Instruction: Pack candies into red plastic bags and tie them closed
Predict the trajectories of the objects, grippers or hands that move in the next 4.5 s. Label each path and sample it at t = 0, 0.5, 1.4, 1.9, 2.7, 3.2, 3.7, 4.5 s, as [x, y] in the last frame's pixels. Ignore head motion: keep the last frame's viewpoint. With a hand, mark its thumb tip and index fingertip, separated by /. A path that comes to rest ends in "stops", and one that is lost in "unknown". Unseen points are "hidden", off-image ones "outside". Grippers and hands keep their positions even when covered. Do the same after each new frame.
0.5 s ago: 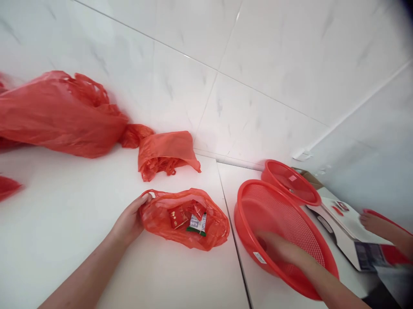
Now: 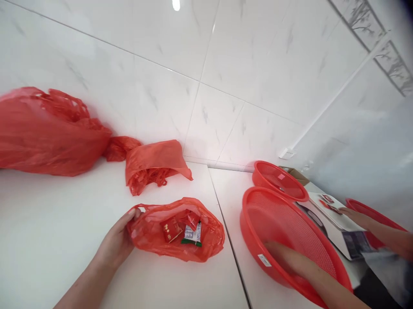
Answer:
red plastic bag: [177, 230] [183, 237] [184, 226] [189, 210] [199, 202] [185, 215] [196, 212] [189, 221]
left hand: [140, 211]/[137, 221] [134, 212]/[139, 216] [144, 196]/[146, 188] [161, 160]/[160, 144] [191, 174]/[181, 145] [126, 211]/[131, 203] [166, 215]/[167, 216] [171, 213]/[164, 192]

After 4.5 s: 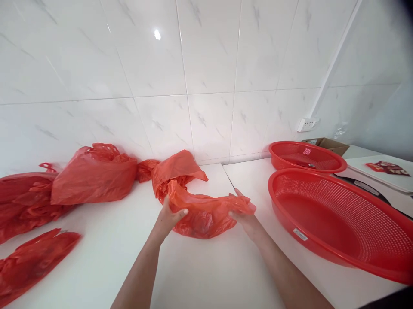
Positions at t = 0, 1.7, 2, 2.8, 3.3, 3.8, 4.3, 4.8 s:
red plastic bag: [205, 215] [198, 233] stops
left hand: [188, 210]/[180, 196] [180, 200]/[180, 208] [180, 198]/[184, 202] [183, 200]/[191, 195] [181, 199]/[185, 199] [189, 207]/[185, 202] [188, 207]/[183, 204] [187, 204]/[182, 204]
right hand: [229, 212]/[234, 191] [189, 199]/[182, 208] [185, 204]/[183, 199] [188, 199]/[191, 209] [187, 204]/[183, 200] [188, 208]/[189, 199] [188, 213]/[186, 204] [189, 208]/[193, 208]

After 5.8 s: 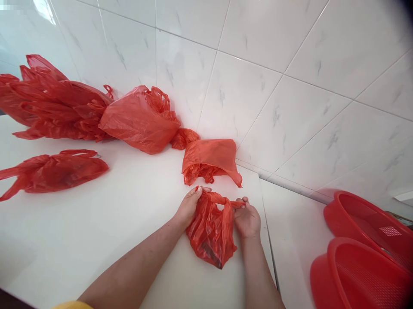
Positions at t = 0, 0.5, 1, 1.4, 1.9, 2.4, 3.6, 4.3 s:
red plastic bag: [212, 230] [214, 217] [213, 204] [120, 171] [104, 177] stops
red plastic bag: hidden hidden hidden hidden hidden hidden [240, 215] [223, 207]
left hand: [202, 187]/[208, 191] [190, 181]/[194, 185] [203, 193]/[202, 191] [123, 169]/[88, 164] [198, 188]/[199, 172] [195, 188]/[200, 175] [194, 181]/[189, 166] [209, 207]/[211, 188]
right hand: [245, 204]/[247, 201] [245, 201]/[245, 203] [236, 200]/[233, 200] [235, 200]/[233, 200] [206, 194]/[208, 181] [206, 189]/[205, 187] [283, 224]/[278, 220] [251, 218]/[247, 221]

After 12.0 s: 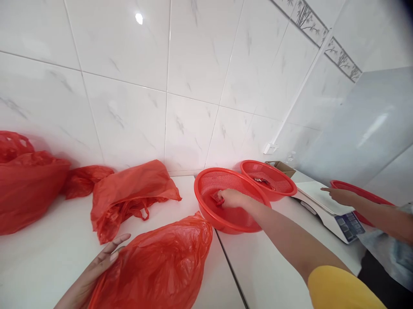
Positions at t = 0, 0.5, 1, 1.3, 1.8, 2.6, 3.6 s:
red plastic bag: [158, 266] [156, 270] [151, 282] [151, 280] [152, 276] [157, 274] [164, 276]
red plastic colander: [232, 200] [232, 200] [232, 200] [232, 200] [252, 226] [304, 262] [290, 236]
bunch of red and gold candy packets: [221, 199] [220, 199] [178, 250] [158, 263] stops
left hand: [125, 252]/[126, 232] [125, 252]/[128, 231] [122, 255]/[128, 237] [118, 258]/[126, 238] [123, 260]/[127, 234] [122, 258]/[126, 237] [118, 258]/[125, 242]

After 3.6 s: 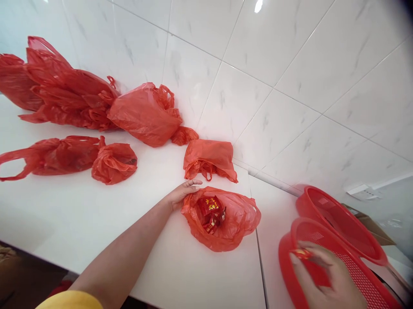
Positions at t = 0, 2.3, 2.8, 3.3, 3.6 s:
red plastic bag: [219, 219] [214, 200] [219, 218] [255, 218] [255, 221]

